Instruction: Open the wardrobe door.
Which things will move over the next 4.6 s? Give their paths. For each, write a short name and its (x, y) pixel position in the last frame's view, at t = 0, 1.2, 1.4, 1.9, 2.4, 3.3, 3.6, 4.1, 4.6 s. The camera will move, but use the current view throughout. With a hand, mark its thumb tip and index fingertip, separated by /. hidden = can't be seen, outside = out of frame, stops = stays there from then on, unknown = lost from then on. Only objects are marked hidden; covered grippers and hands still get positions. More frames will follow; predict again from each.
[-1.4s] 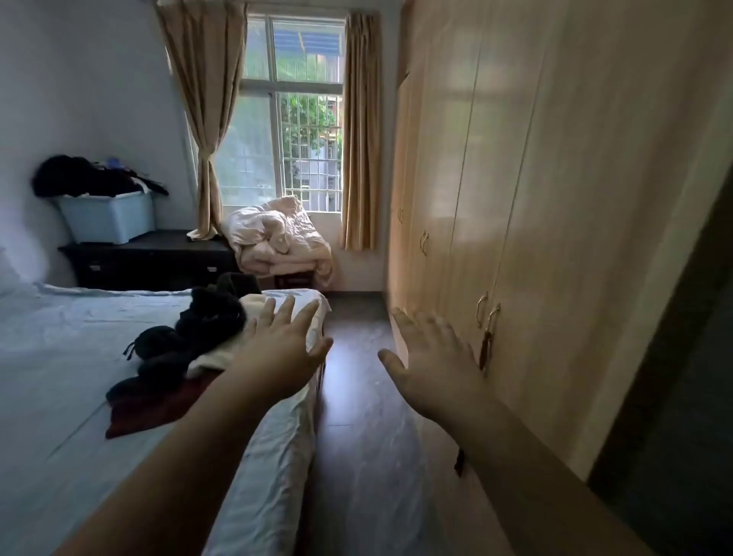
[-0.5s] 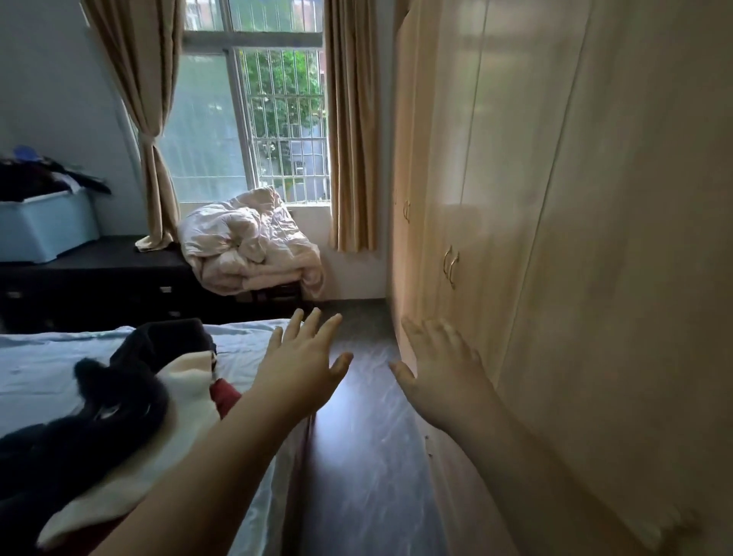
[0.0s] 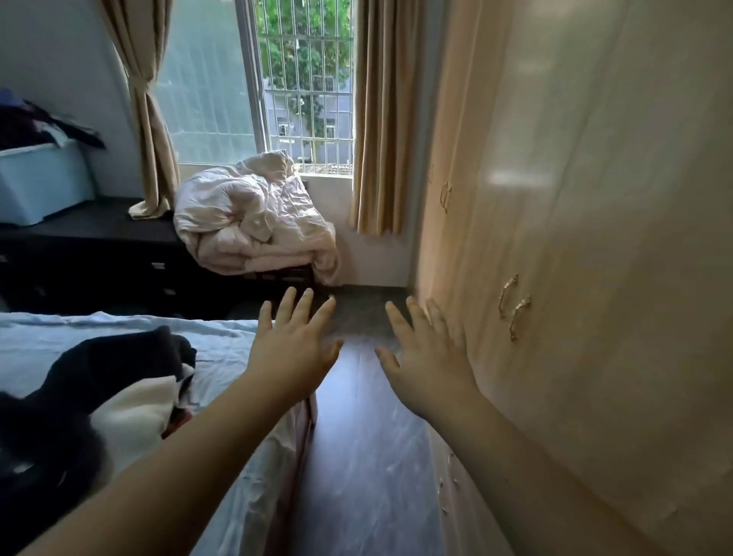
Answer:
wooden wardrobe door with brass handle: (464, 172) (464, 172) (464, 172) (464, 172) (464, 172) (400, 190) (400, 194) (387, 182) (454, 409)
left hand: (342, 333)/(331, 289) (378, 205)/(374, 194) (388, 199)/(387, 189) (423, 193)/(433, 186) (424, 202)/(437, 196) (375, 200)/(387, 196) (360, 209)/(373, 206) (355, 215)/(369, 212) (387, 189)/(400, 183)
right hand: (377, 341)/(391, 297) (389, 205)/(395, 195) (398, 196)/(405, 193) (419, 196)/(431, 192) (430, 200)/(446, 193) (372, 208)/(378, 207) (354, 219)/(363, 216) (339, 220)/(351, 212) (382, 196)/(396, 188)

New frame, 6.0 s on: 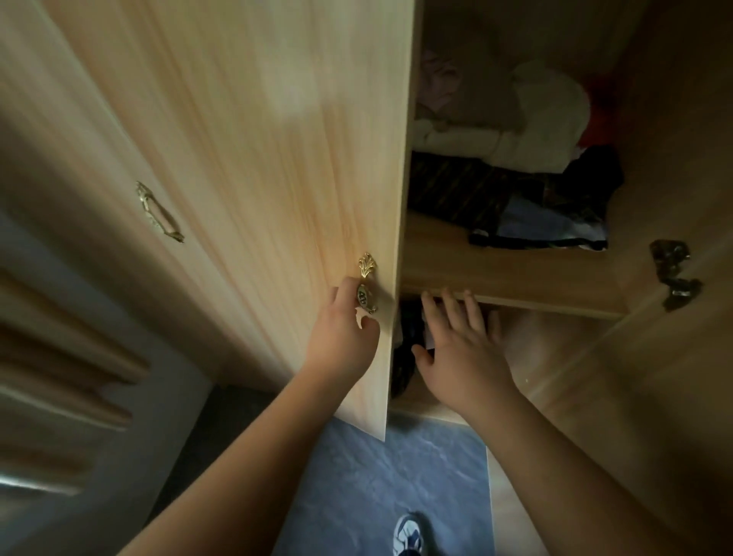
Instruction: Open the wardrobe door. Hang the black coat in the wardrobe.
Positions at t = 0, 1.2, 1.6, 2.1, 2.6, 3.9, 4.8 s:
wooden wardrobe door with brass handle: (286, 195) outside outside outside hidden hidden hidden
left hand: (367, 320)/(368, 290) outside outside unknown
right hand: (412, 339)/(426, 288) outside/(114, 511) outside unknown

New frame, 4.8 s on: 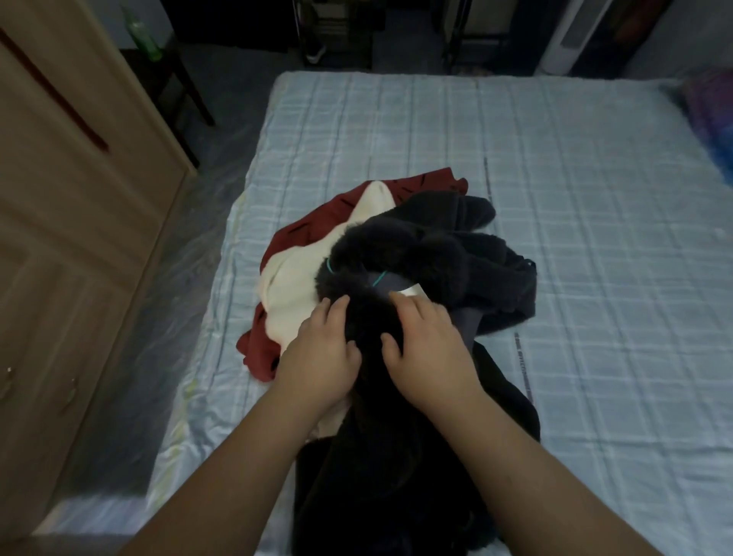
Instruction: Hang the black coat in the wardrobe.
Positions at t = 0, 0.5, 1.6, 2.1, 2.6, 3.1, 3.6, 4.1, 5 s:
black fur-collared coat on green hanger: (412, 327) (414, 327) (424, 336) (396, 347) (370, 379) (244, 469) outside outside outside
left hand: (352, 341)/(341, 294) (361, 312)/(337, 291) (369, 313)/(344, 294) (343, 298)/(312, 252) (308, 301)/(261, 211) unknown
right hand: (383, 331)/(393, 289) (360, 319)/(356, 285) (382, 285)/(373, 280) (387, 248)/(383, 201) (437, 237)/(453, 194) unknown

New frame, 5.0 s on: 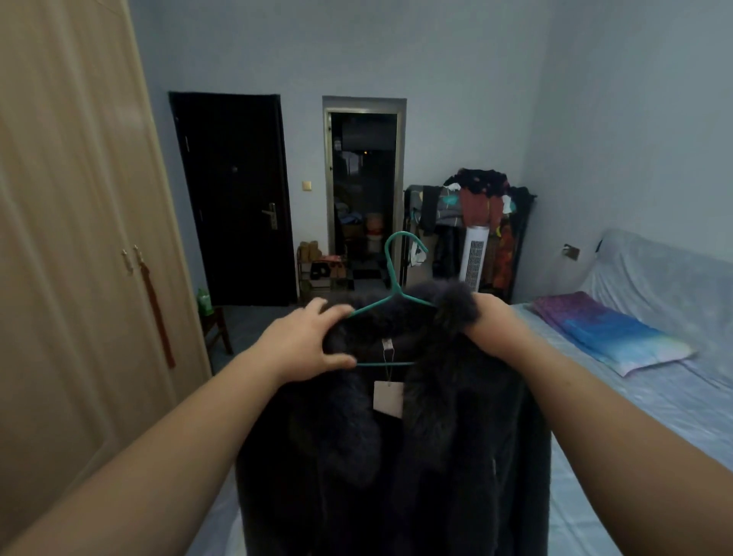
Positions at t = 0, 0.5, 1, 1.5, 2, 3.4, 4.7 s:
black fur-collared coat on green hanger: (395, 441) (385, 437) (387, 443) (387, 429) (374, 450) hidden hidden
left hand: (354, 352)/(351, 310) (338, 309)/(327, 314) (368, 323)/(353, 321) (348, 306)/(343, 312) (326, 331)/(320, 332) unknown
right hand: (456, 314)/(453, 318) (484, 317)/(469, 306) (436, 343)/(422, 326) (462, 323)/(453, 305) (425, 327)/(420, 316) unknown

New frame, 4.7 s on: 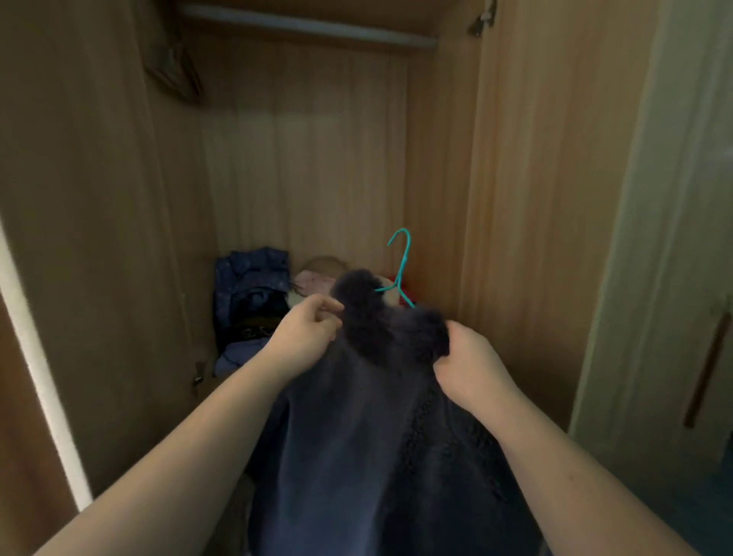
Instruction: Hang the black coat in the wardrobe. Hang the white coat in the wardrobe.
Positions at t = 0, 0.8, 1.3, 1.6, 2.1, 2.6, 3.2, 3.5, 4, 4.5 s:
black fur-collared coat on green hanger: (384, 436) (380, 228) (378, 155) (388, 132) (387, 139) (389, 155) (383, 179) (383, 179) hidden hidden
left hand: (330, 322)/(342, 312) (329, 178)/(334, 152) (337, 110)/(335, 86) (350, 93)/(343, 69) (360, 100)/(353, 80) (360, 121)/(355, 100) (383, 174)/(383, 146) (432, 230)/(433, 200) outside/(631, 530) outside
right hand: (439, 351)/(428, 342) (412, 175)/(400, 155) (404, 111)/(397, 100) (409, 87)/(406, 81) (409, 100)/(406, 97) (410, 106)/(412, 84) (420, 168)/(419, 140) (449, 241)/(456, 213) outside outside

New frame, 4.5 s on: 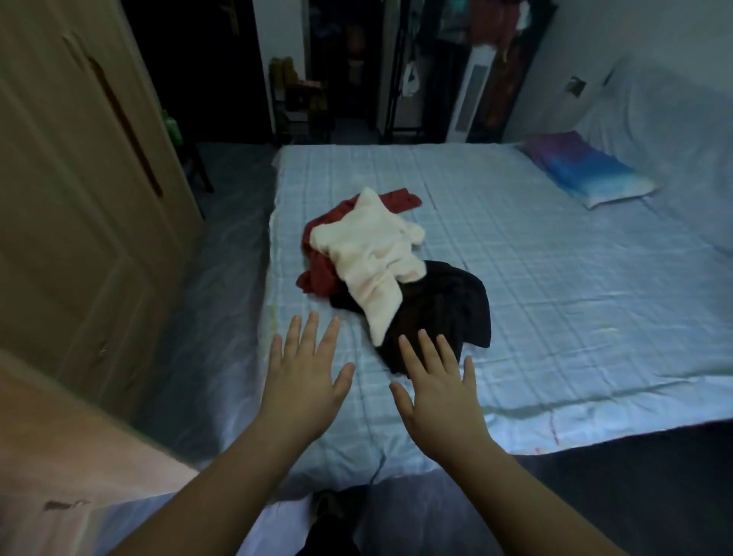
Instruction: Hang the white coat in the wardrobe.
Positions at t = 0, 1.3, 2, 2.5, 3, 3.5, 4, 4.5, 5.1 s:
white coat on red hanger: (370, 252) (361, 233) (363, 246) (353, 228) (346, 185) (400, 229) (466, 261) (457, 244) (471, 261)
left hand: (351, 361)/(332, 316) (328, 226)/(307, 223) (328, 242)/(317, 235) (321, 214)/(317, 203) (328, 144)/(335, 124) (400, 144)/(391, 131) (439, 139)/(434, 134) (452, 111)/(445, 100) (477, 101)/(483, 111)
right hand: (395, 380)/(404, 336) (336, 214)/(331, 203) (340, 233)/(326, 222) (359, 188)/(343, 175) (388, 134)/(373, 114) (440, 164)/(436, 146) (477, 134)/(472, 127) (514, 128)/(520, 105) (477, 144)/(468, 110)

